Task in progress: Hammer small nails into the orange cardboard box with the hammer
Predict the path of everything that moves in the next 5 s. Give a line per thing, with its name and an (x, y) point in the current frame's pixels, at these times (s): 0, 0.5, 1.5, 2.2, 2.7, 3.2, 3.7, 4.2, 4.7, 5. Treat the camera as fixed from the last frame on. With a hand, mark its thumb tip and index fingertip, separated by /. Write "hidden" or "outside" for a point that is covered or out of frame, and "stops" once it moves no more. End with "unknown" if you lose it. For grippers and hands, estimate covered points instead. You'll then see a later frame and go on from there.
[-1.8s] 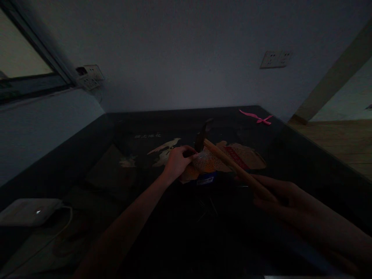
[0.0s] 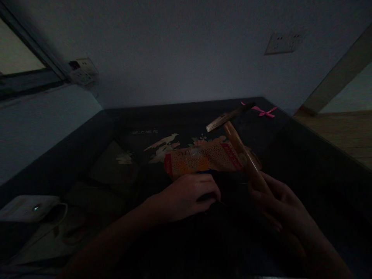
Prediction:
hammer with wooden handle: (242, 150) (239, 151) (236, 153) (227, 153) (221, 162) (224, 158) (226, 156) (222, 162) (220, 164) (219, 165)
small metal nail: (221, 202) (191, 147) (194, 150) (194, 151) (194, 150) (194, 149) (194, 151) hidden hidden hidden
left hand: (212, 199)/(218, 202) (188, 147)/(189, 145) (194, 150)/(195, 146) (192, 152)/(192, 149) stops
right hand: (247, 189)/(242, 178) (245, 189)/(243, 184) (244, 190)/(238, 177) (251, 196)/(240, 172) (246, 201)/(234, 175) (244, 199)/(233, 173) (246, 200)/(234, 174) (242, 202)/(229, 177) stops

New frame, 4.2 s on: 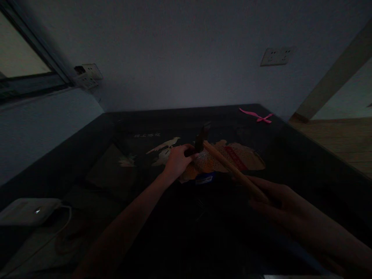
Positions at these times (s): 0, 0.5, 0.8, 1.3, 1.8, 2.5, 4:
hammer with wooden handle: (227, 164) (225, 165) (224, 166) (226, 164) (231, 168) (234, 174) (224, 161)
right hand: (247, 199)/(234, 177) (247, 201)/(233, 179) (246, 201)/(233, 179) (245, 200)/(231, 179) (251, 203)/(239, 183) (252, 206)/(240, 189) (245, 197)/(231, 176)

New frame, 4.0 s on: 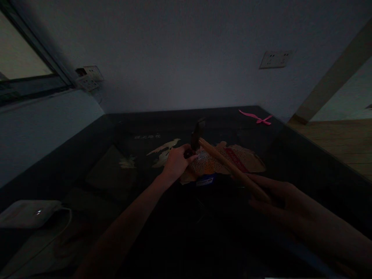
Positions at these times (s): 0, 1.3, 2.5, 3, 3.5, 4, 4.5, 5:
hammer with wooden handle: (225, 163) (225, 167) (224, 166) (226, 165) (224, 166) (223, 167) (229, 162) (244, 155)
right hand: (246, 199)/(232, 178) (247, 201)/(231, 179) (247, 202)/(231, 178) (249, 200)/(233, 178) (246, 200)/(232, 178) (245, 202)/(229, 180) (248, 198)/(235, 177) (250, 190)/(242, 178)

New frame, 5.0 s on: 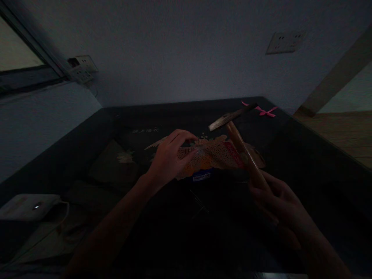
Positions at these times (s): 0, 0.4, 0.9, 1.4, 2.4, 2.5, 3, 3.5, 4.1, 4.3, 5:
hammer with wooden handle: (244, 150) (237, 152) (239, 153) (239, 153) (241, 146) (242, 141) (234, 150) (229, 155) stops
small metal nail: (197, 213) (197, 190) (196, 164) (196, 141) (198, 147) stops
left hand: (196, 152)/(197, 145) (203, 214)/(199, 208) (197, 212)/(199, 211) (194, 141)/(193, 140) (197, 149)/(198, 148) stops
right hand: (248, 187)/(241, 173) (245, 189)/(237, 172) (247, 189)/(238, 172) (245, 187)/(237, 172) (251, 186)/(244, 166) (257, 189)/(248, 165) (257, 196)/(245, 171) (256, 199)/(243, 176) (253, 196)/(238, 174) stops

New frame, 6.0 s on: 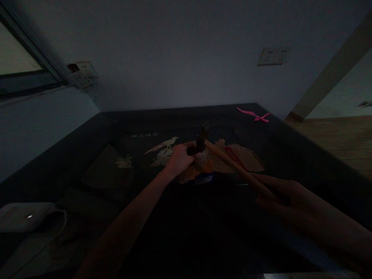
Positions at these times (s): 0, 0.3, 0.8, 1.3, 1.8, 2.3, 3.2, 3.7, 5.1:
hammer with wooden handle: (230, 162) (229, 164) (231, 161) (232, 159) (229, 164) (230, 164) (245, 149) (245, 150) (240, 154)
small metal nail: (199, 202) (199, 202) (199, 202) (199, 202) (199, 202) (199, 202) (199, 202) hidden (203, 149)
left hand: (198, 155)/(200, 151) (198, 155)/(200, 152) (198, 154)/(200, 152) (199, 154)/(200, 152) (198, 154)/(201, 150) (197, 154)/(200, 150) (202, 153)/(202, 148) (211, 205)/(215, 207) (202, 148)/(200, 146)
right hand: (252, 197)/(237, 175) (253, 197)/(238, 174) (253, 197)/(237, 174) (254, 197)/(239, 173) (252, 198)/(237, 174) (253, 201)/(238, 176) (250, 183)/(242, 170) (249, 184)/(243, 173) (247, 185)/(241, 175)

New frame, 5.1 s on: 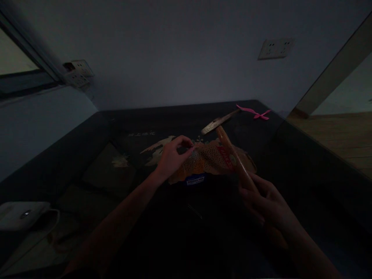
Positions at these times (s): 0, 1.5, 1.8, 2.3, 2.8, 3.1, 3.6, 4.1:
hammer with wooden handle: (232, 154) (231, 154) (224, 161) (223, 160) (221, 163) (223, 161) (218, 167) (218, 165)
left hand: (193, 148)/(192, 146) (194, 154)/(195, 153) (195, 154)/(196, 151) (194, 155)/(196, 152) (194, 155)/(196, 151) (194, 155)/(196, 152) (194, 155)/(198, 149) (195, 155)/(197, 149)
right hand: (237, 188)/(232, 177) (249, 196)/(239, 173) (245, 205)/(232, 178) (243, 204)/(233, 177) (243, 204)/(230, 179) (243, 204)/(231, 178) (241, 206)/(229, 181) (241, 206)/(225, 181)

